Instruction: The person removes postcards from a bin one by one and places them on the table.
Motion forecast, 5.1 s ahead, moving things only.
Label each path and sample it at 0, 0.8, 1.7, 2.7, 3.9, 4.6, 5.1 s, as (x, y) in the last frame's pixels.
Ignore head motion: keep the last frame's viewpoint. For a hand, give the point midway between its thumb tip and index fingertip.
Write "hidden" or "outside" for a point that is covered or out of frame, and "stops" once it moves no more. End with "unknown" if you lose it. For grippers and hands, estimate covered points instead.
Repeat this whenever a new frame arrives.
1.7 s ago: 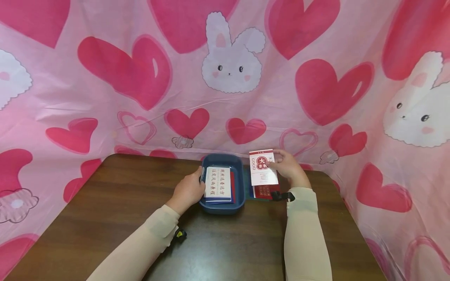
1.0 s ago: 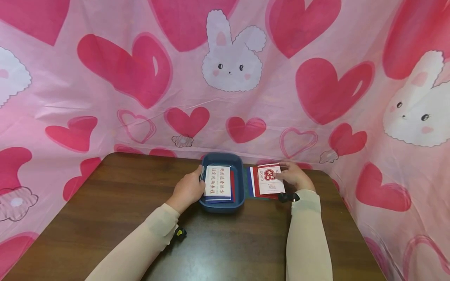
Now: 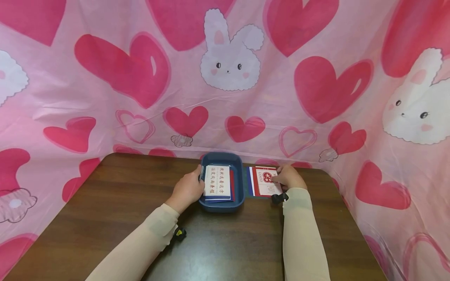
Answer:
cream postcard with red calligraphy: (217, 181) (217, 181) (217, 181) (215, 179) (250, 160) (272, 168) (273, 177)
right hand: (275, 179) (276, 174) (247, 160) (217, 176) (257, 151) (281, 160) (279, 171)

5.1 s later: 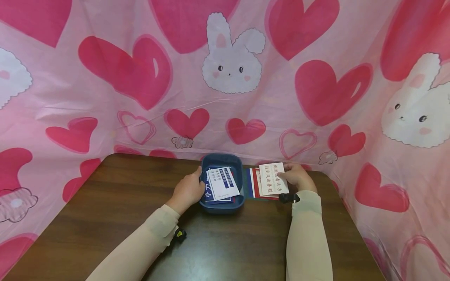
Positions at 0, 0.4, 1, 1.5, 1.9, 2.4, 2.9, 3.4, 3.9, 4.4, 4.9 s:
white postcard with blue text bars: (224, 182) (224, 182) (224, 182) (224, 182) (224, 182) (224, 182) (222, 183) (221, 183) (218, 182) (224, 175) (232, 171)
right hand: (280, 173) (279, 179) (280, 181) (276, 172) (259, 162) (225, 164) (220, 175) (221, 179) (221, 169) (229, 167) (233, 161)

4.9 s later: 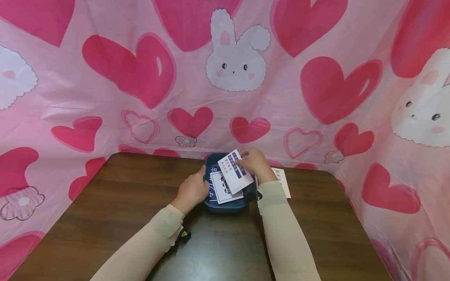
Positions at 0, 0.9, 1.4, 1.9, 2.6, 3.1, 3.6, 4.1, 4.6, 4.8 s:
white postcard with blue text bars: (236, 171) (278, 169) (281, 178) (278, 181) (276, 182) stops
right hand: (236, 161) (285, 159) (288, 171) (285, 177) (284, 176) (271, 157) (246, 159) (230, 166) (223, 172) (224, 175)

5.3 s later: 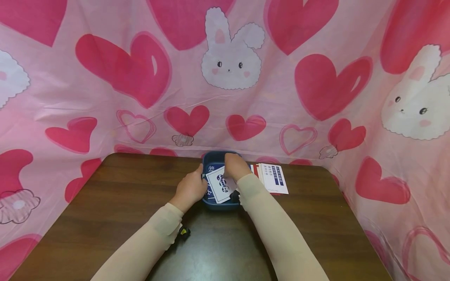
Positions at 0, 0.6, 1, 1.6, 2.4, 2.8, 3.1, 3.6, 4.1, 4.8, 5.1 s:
white postcard with blue border and emblem: (223, 183) (225, 176) (236, 163) (264, 161) (278, 173) (277, 176) stops
blue postcard with large white characters: (213, 169) (213, 169) (213, 169) (213, 169) (213, 169) (213, 169) (213, 169) (213, 169) (213, 169) (213, 169) (213, 179)
right hand: (224, 170) (228, 164) (242, 155) (272, 153) (285, 167) (285, 172) (286, 173) (283, 170) (252, 158) (221, 167) (217, 174)

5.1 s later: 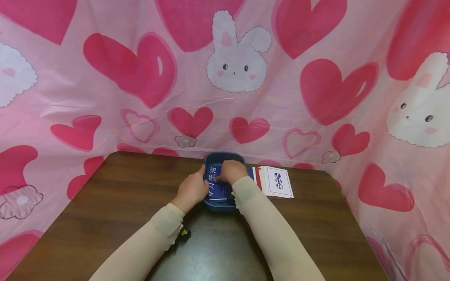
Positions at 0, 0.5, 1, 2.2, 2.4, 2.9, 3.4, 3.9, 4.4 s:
blue postcard with large white characters: (221, 182) (222, 180) (227, 177) (279, 158) (285, 165) (286, 175) (281, 180) (282, 181) (280, 184)
right hand: (220, 175) (223, 172) (231, 169) (288, 153) (293, 159) (293, 173) (288, 181) (286, 173) (252, 161)

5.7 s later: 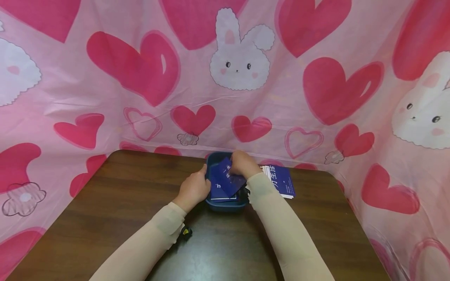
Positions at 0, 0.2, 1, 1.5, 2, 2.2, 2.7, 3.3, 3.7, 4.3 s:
blue postcard with small white characters: (228, 176) (229, 174) (264, 162) (284, 172) (287, 176) (285, 178) (283, 180) stops
right hand: (231, 171) (231, 168) (267, 158) (290, 163) (291, 172) (289, 174) (289, 176) (283, 169) (265, 161) (231, 164)

